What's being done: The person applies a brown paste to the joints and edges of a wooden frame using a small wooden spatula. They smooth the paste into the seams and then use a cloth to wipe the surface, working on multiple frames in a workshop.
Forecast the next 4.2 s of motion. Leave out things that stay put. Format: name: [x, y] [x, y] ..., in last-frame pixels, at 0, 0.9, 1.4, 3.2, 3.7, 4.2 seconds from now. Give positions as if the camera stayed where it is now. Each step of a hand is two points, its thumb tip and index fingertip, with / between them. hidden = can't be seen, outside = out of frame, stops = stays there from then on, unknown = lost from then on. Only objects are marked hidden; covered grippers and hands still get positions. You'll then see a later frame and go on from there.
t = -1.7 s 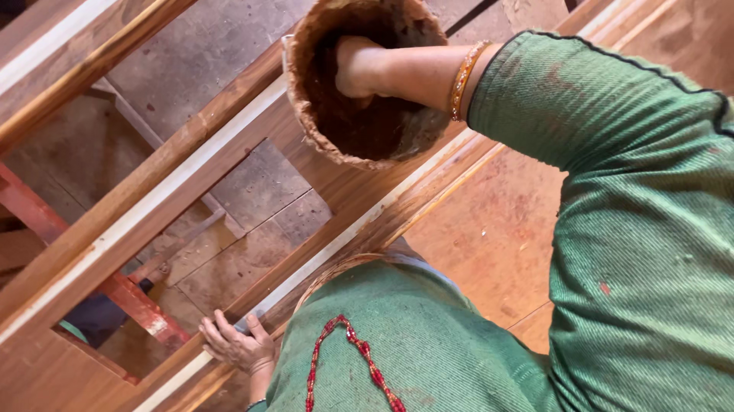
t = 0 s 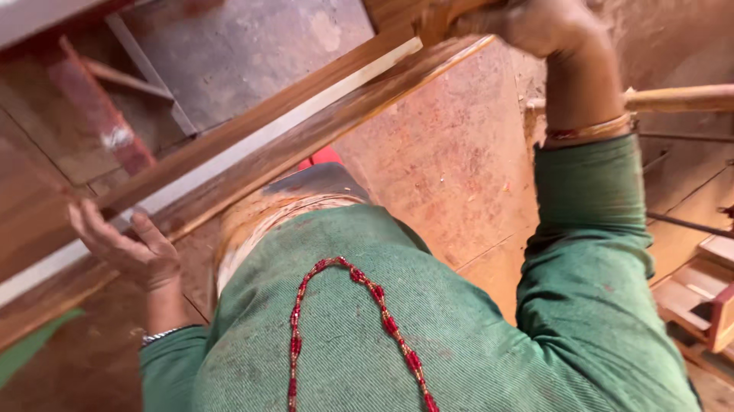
small flat brown spatula: [442, 21] [405, 64] [397, 60] [342, 101] [333, 98] [359, 64]
left hand: [139, 216]/[87, 204] [125, 204]/[74, 199] [125, 205]/[76, 203] unknown
right hand: [480, 16]/[469, 3] [407, 63]/[396, 59] [414, 61]/[389, 54] [350, 107]/[340, 103] [339, 113]/[334, 110] [343, 75]/[334, 76]

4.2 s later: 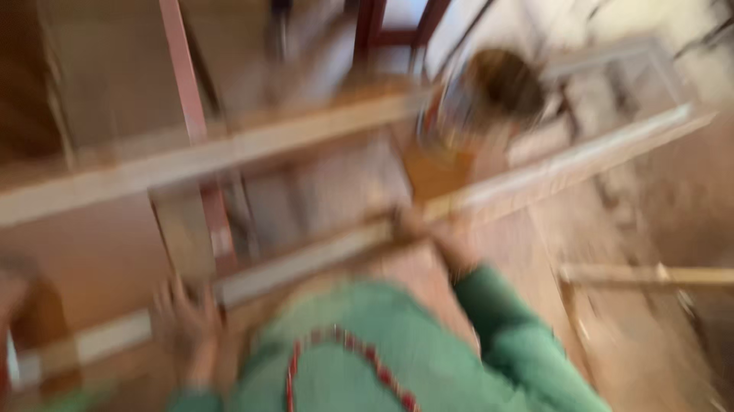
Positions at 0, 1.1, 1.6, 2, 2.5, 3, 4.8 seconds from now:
small flat brown spatula: [396, 221] [359, 253] [346, 267] [342, 261] [343, 271] [332, 260] [516, 188]
left hand: [209, 291]/[179, 281] [178, 312]/[154, 298] [170, 311]/[137, 297] [171, 313]/[139, 298] [174, 310]/[146, 294] [168, 306]/[140, 291] unknown
right hand: [383, 227]/[376, 227] [362, 261]/[354, 251] [351, 264]/[340, 257] [343, 263]/[338, 259] [348, 275]/[337, 267] [329, 268]/[323, 260] [511, 186]/[512, 172]

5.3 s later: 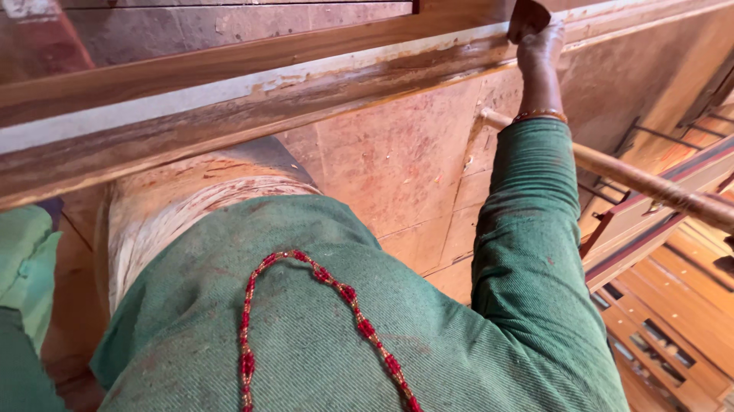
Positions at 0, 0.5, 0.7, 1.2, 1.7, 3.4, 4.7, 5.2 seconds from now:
small flat brown spatula: [528, 19] [482, 21] [449, 24] [373, 31] [269, 53] [508, 13] [230, 54] [154, 133]
right hand: [525, 22]/outside [481, 31]/[481, 22] [449, 36]/[447, 29] [374, 43]/[367, 36] [274, 65]/[277, 50] [500, 23]/[501, 17] [233, 63]/[240, 38] [176, 131]/[140, 115]

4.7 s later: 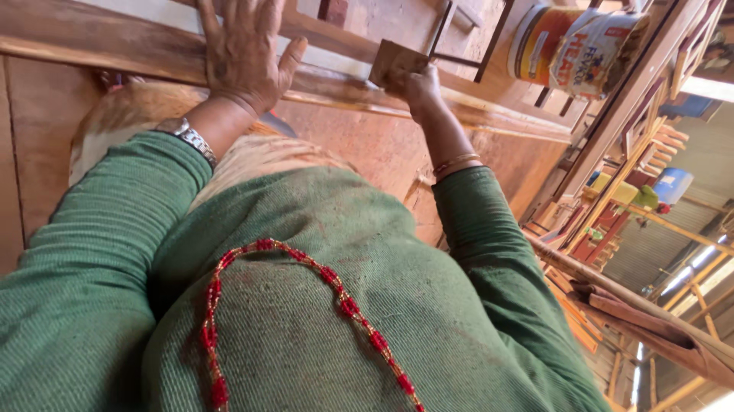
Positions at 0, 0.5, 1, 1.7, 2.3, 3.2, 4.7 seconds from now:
small flat brown spatula: [396, 64] [367, 90] [381, 83] [351, 86] [348, 101] [455, 86] [306, 52]
left hand: [298, 42]/outside [257, 48]/outside [265, 45]/outside [259, 46]/outside [257, 46]/outside [283, 51]/outside outside
right hand: [399, 70]/[405, 58] [380, 94]/[373, 75] [401, 91]/[387, 71] [370, 93]/[355, 80] [365, 102]/[346, 87] [453, 84]/[455, 90] [303, 59]/[307, 46]

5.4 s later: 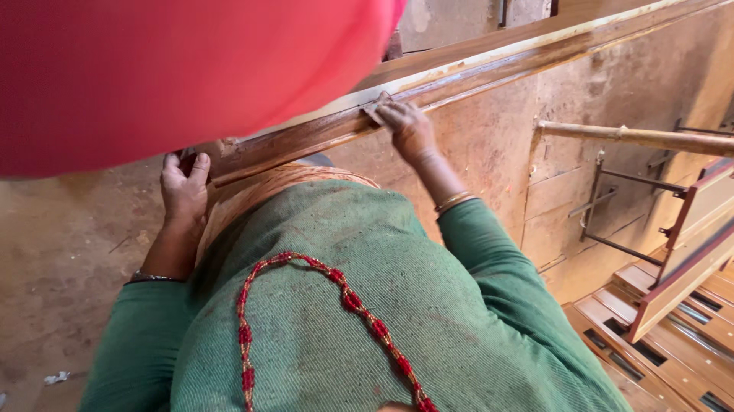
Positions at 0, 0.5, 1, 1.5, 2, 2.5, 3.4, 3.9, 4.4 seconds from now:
small flat brown spatula: [376, 110] [386, 108] [407, 97] [379, 109] [360, 119] [340, 127] [483, 61] [477, 56] [418, 83]
left hand: [203, 153]/[192, 141] [198, 154]/[179, 140] [199, 153]/[174, 141] [199, 152]/[175, 142] [206, 154]/[180, 140] [212, 153]/[182, 134] [195, 166]/[160, 145] [189, 166]/[158, 146] [113, 169]/[92, 148]
right hand: [391, 113]/[382, 104] [390, 105]/[382, 100] [418, 91]/[404, 86] [379, 109]/[375, 105] [372, 112]/[354, 108] [359, 120]/[337, 114] [477, 67]/[478, 54] [476, 49]/[486, 49] [420, 79]/[427, 76]

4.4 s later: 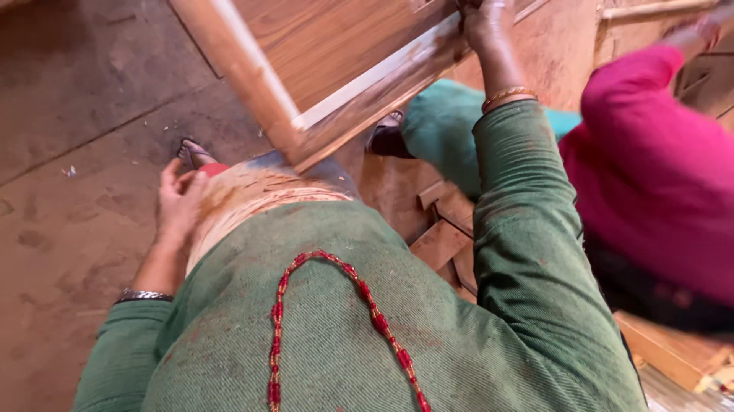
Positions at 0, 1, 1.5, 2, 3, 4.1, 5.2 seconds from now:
small flat brown spatula: [466, 7] [358, 83] [401, 68] [444, 53] [380, 113] [331, 132] [327, 139]
left hand: [204, 174]/[181, 158] [108, 194]/[82, 193] [87, 198]/[57, 192] [72, 148]/[45, 138] [52, 71]/[30, 54] [39, 83]/[16, 70] [45, 78]/[24, 67]
right hand: [468, 2]/outside [357, 86]/[363, 72] unknown

